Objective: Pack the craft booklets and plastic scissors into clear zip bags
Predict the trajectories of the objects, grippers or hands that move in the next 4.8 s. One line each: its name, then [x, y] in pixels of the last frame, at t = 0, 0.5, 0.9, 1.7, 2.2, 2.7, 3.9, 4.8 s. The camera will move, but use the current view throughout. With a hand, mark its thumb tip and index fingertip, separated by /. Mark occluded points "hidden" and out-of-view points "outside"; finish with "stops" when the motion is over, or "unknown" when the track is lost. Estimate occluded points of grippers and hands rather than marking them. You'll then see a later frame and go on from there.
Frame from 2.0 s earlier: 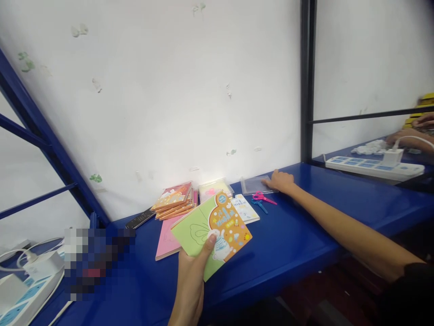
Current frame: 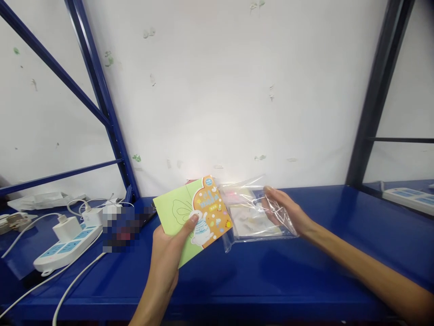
green craft booklet with orange cover: [193, 218] [190, 218] [182, 214] [173, 211] [195, 215] [187, 214] [196, 223] [200, 227]
clear zip bag: [258, 213] [252, 212] [250, 204] [247, 204] [252, 207] [248, 215] [250, 215] [244, 218]
left hand: [199, 215]/[190, 207] [197, 215]/[189, 205] [193, 211]/[180, 200] [187, 210]/[171, 199] [205, 217]/[195, 213] [195, 213]/[185, 204] [198, 221]/[193, 212] [205, 224]/[197, 212]
right hand: [266, 187]/[270, 209] [264, 189]/[258, 202] [264, 188]/[262, 201] [264, 191]/[265, 206] [266, 193]/[260, 208] [265, 192]/[259, 207] [263, 191]/[252, 198] [255, 198]/[246, 204]

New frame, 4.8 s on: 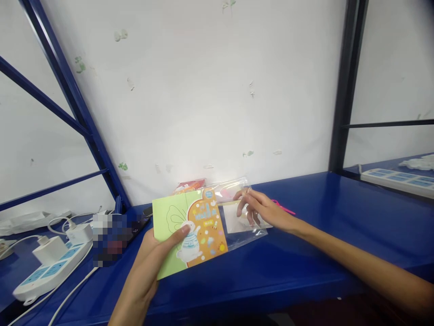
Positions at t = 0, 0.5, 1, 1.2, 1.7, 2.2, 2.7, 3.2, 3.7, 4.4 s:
green craft booklet with orange cover: [189, 231] [192, 228] [191, 202] [197, 204] [201, 236] [203, 241] [202, 244] [202, 244] stops
clear zip bag: [234, 216] [211, 205] [209, 237] [209, 244] [205, 246] [206, 250] [203, 253] stops
pink plastic scissors: [282, 207] [282, 207] [282, 207] [282, 207] [278, 206] [277, 205] [223, 197] [166, 217] [172, 223] [183, 235]
left hand: [194, 227]/[187, 216] [180, 237]/[179, 223] [189, 224]/[139, 198] [194, 221]/[188, 212] [183, 221]/[183, 217] [187, 220]/[188, 221] [188, 224]/[191, 216] [187, 226]/[192, 215] [188, 225]/[191, 220] [188, 225]/[192, 219]
right hand: [242, 195]/[235, 201] [230, 221]/[223, 188] [217, 217]/[213, 216] [220, 220]/[212, 215] [239, 191]/[222, 193] [269, 210]/[282, 209] [229, 203]/[232, 195] [185, 214]/[182, 205] [188, 207]/[188, 207] [196, 219]/[191, 222]

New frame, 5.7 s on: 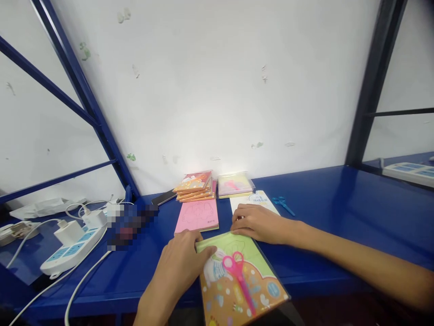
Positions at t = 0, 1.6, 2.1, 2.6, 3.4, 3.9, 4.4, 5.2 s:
green craft booklet with orange cover: [239, 278] [240, 279] [241, 279] [214, 225] [192, 179] stops
clear zip bag: [241, 281] [242, 282] [242, 280] [215, 226] [192, 179] stops
pink plastic scissors: [239, 277] [239, 278] [241, 281] [215, 226] [193, 178] stops
left hand: [211, 245]/[202, 249] [207, 247]/[210, 251] [218, 253]/[226, 248] [190, 229]/[196, 224] [169, 225]/[176, 226] [169, 226]/[175, 226] [172, 228]/[178, 227] [181, 222]/[177, 213]
right hand: [234, 232]/[232, 235] [243, 229]/[245, 237] unknown

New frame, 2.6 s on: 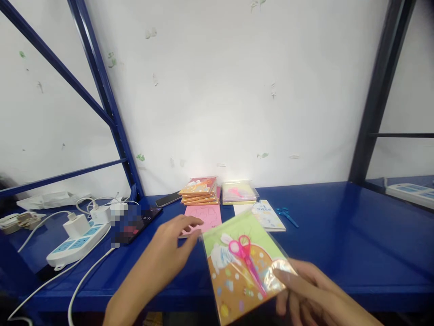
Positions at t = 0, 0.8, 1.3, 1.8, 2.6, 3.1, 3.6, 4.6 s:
green craft booklet with orange cover: [222, 228] [201, 183] stops
clear zip bag: [223, 229] [201, 183] stops
pink plastic scissors: [222, 229] [202, 182] stops
left hand: [199, 230]/[204, 225] [181, 223]/[185, 226] [181, 225]/[185, 226] [183, 227]/[187, 227] [189, 223]/[183, 214] [175, 215]/[179, 210] [184, 217]/[182, 210] [184, 219]/[186, 216]

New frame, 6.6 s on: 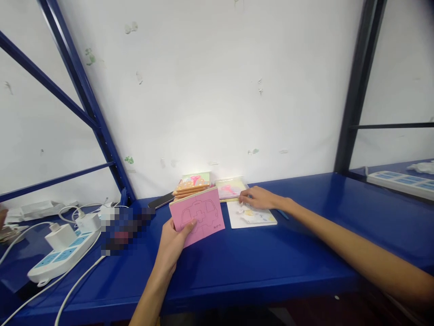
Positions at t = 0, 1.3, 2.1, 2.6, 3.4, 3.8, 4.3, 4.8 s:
pink craft paper booklet: [198, 216] [212, 230] [199, 233] [202, 223] [202, 219] stops
white printed booklet cover: hidden [235, 235] [218, 232] [219, 218] stops
left hand: [198, 218]/[192, 212] [209, 225]/[203, 219] [201, 227]/[194, 220] [205, 217]/[195, 206] [202, 213]/[191, 204] [208, 217]/[195, 205] [210, 219]/[200, 209] [212, 225]/[206, 215]

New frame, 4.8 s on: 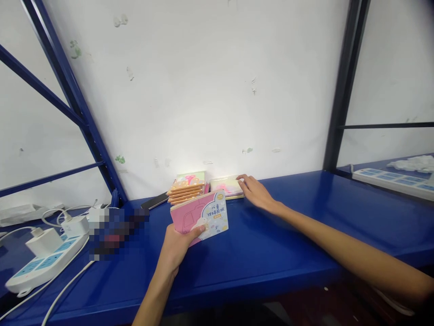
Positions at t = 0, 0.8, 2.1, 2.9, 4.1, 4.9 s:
pink craft paper booklet: [197, 218] [187, 214] [183, 216] [193, 225] [193, 227] [195, 207]
white printed booklet cover: [212, 216] [208, 208] [204, 209] [209, 220] [209, 223] [208, 210]
clear zip bag: [229, 185] [241, 179] [247, 204] [248, 206] [246, 211] [228, 208]
left hand: [207, 223]/[200, 214] [202, 217]/[193, 206] [197, 216]/[187, 206] [201, 222]/[194, 212] [198, 222]/[196, 214] [195, 220]/[191, 217]
right hand: [239, 181]/[236, 180] [256, 163]/[251, 164] [248, 174]/[244, 177] [245, 175]/[241, 179] [243, 178]/[239, 182] [226, 199]/[223, 185]

